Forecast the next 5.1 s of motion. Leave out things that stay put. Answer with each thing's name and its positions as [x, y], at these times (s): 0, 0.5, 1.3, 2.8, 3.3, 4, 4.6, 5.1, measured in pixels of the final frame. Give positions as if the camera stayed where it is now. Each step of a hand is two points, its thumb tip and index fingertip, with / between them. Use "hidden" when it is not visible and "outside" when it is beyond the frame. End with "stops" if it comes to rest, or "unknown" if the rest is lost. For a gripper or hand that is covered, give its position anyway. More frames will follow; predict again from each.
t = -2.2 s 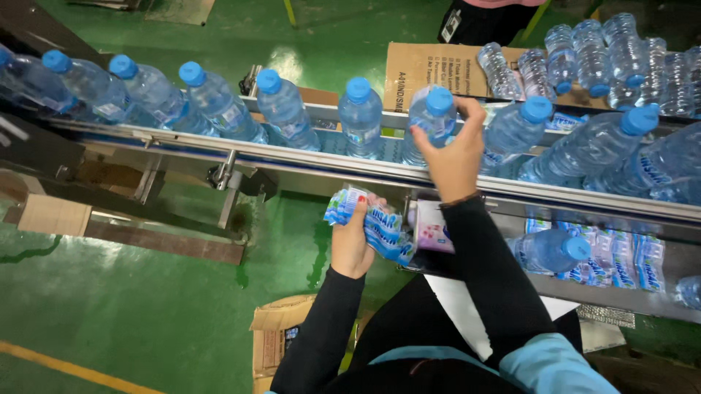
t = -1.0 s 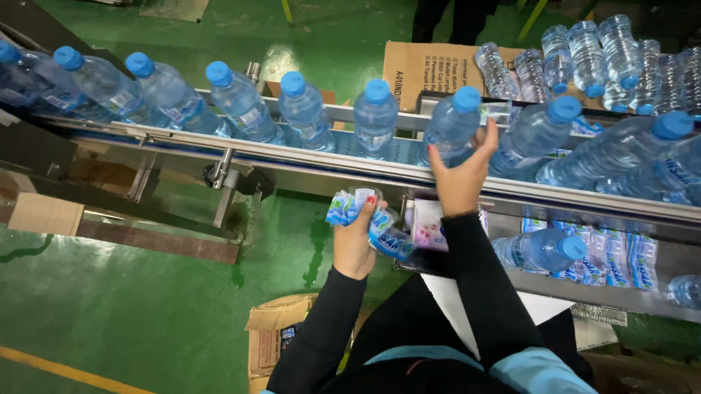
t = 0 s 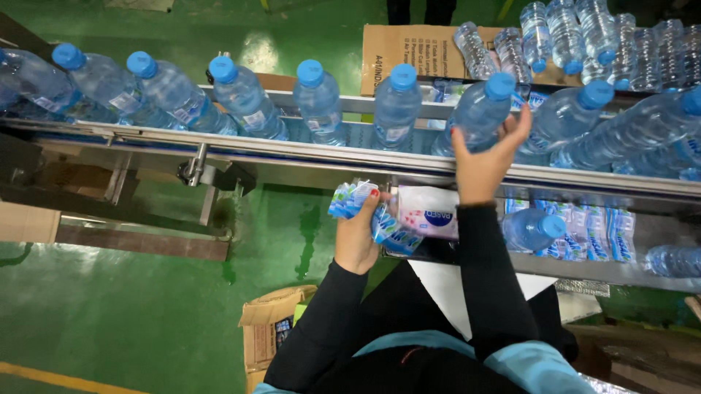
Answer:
bunch of blue label sleeves: [375, 217] [413, 217] [416, 214] [470, 236] [474, 227] [493, 219] [447, 221] [476, 247]
blue label sleeve: [473, 129] [376, 134] [376, 134] [376, 134] [376, 134] hidden hidden hidden
blue label sleeve: hidden [508, 204] [517, 146] [517, 146] [517, 146] [517, 146] [517, 146] hidden
blue label sleeve: hidden hidden hidden outside [648, 152] [580, 157] stops
left hand: [376, 194]/[377, 192] [422, 197]/[417, 183] [430, 194]/[415, 186] [485, 208]/[486, 210] [506, 209]/[493, 204] [507, 200]/[507, 184] [463, 214]/[456, 195] [513, 250]/[502, 247]
right hand: [458, 130]/[531, 109] [519, 208]/[516, 194] [467, 167]/[511, 152] [652, 187]/[640, 192] [556, 148]/[651, 106] outside [609, 208]/[653, 194] [648, 254]/[633, 254]

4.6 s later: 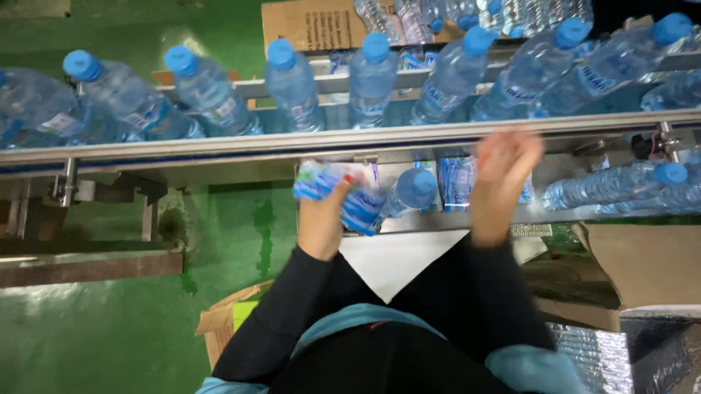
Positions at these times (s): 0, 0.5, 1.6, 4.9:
bunch of blue label sleeves: [340, 195] [373, 215] [355, 252] [343, 355]
white paper sheet: [392, 260] [392, 260] [392, 260] [385, 288]
blue label sleeve: hidden [468, 198] outside hidden
left hand: [352, 185]/[346, 167] [406, 211]/[397, 210] [380, 261]/[362, 233] [337, 364]/[367, 334]
right hand: [469, 155]/[503, 135] [516, 193]/[506, 195] outside unknown

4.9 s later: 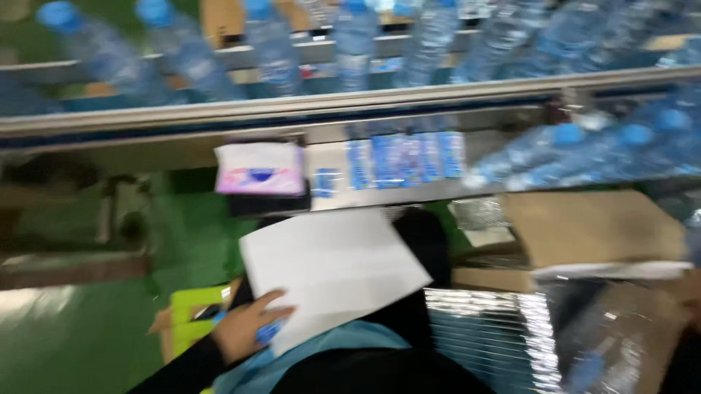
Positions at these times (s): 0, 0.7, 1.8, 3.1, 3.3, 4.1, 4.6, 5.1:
bunch of blue label sleeves: [268, 332] [219, 290] [204, 167] [119, 169] [112, 168] [78, 184] [168, 153] [206, 145]
white paper sheet: [331, 274] [320, 261] [307, 258] stops
blue label sleeve: hidden [432, 59] [282, 189] [108, 82] [84, 88] [84, 88] hidden hidden
blue label sleeve: hidden hidden hidden hidden [139, 167] [67, 83] [159, 75] [159, 75]
blue label sleeve: hidden hidden hidden hidden hidden hidden [240, 154] [261, 64]
left hand: [264, 341]/[293, 310] [215, 300]/[241, 280] [235, 172]/[234, 143] [127, 151]/[116, 144] [122, 147]/[112, 144] [74, 164]/[64, 158] [188, 137]/[182, 120] [215, 123]/[212, 117]

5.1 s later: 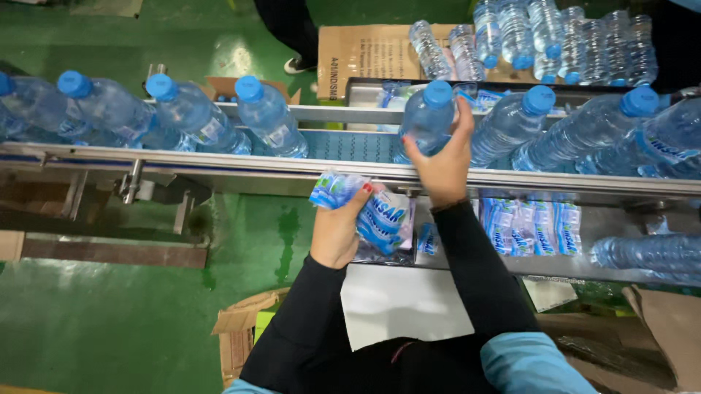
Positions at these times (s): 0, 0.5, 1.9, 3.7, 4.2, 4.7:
bunch of blue label sleeves: [359, 208] [369, 215] [346, 208] [349, 233] [363, 211] [233, 170]
blue label sleeve: [422, 134] [369, 141] hidden hidden hidden hidden
blue label sleeve: hidden [456, 166] [368, 125] hidden hidden hidden
blue label sleeve: hidden hidden hidden hidden [389, 220] [532, 171]
left hand: [372, 188]/[369, 181] [375, 190]/[378, 174] [348, 187]/[346, 183] [345, 217]/[317, 231] [377, 204]/[356, 198] [260, 151]/[197, 145]
right hand: [407, 140]/[467, 102] [482, 168]/[482, 178] [355, 125]/[397, 91] unknown

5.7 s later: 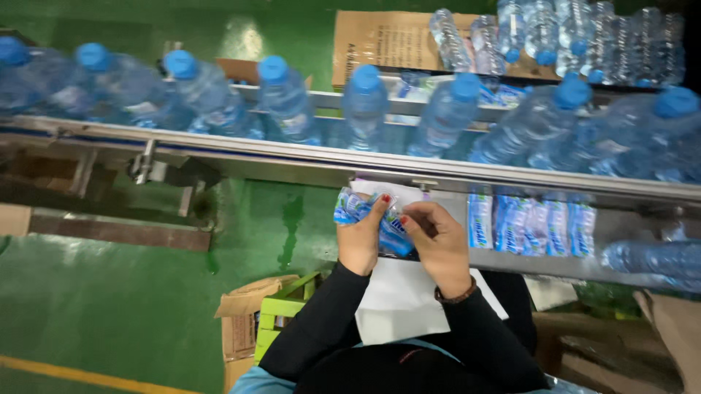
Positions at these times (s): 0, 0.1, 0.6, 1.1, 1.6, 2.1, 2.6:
bunch of blue label sleeves: [370, 217] [379, 218] [396, 218] [374, 221] [347, 220] [347, 209] [354, 205]
blue label sleeve: [396, 228] [405, 238] [499, 72] [418, 69] [338, 104] [291, 119] [291, 119]
blue label sleeve: hidden hidden hidden hidden hidden [374, 224] [403, 80]
left hand: [388, 199]/[381, 194] [400, 196]/[392, 210] [409, 209]/[417, 197] [386, 204]/[388, 198] [356, 201]/[358, 194] [363, 191]/[355, 185] [362, 188]/[366, 177]
right hand: [402, 216]/[405, 207] [414, 217]/[417, 215] [511, 86]/[506, 100] [411, 87]/[439, 58] [318, 115]/[355, 54] [375, 212]/[379, 208] [384, 100]/[413, 93]

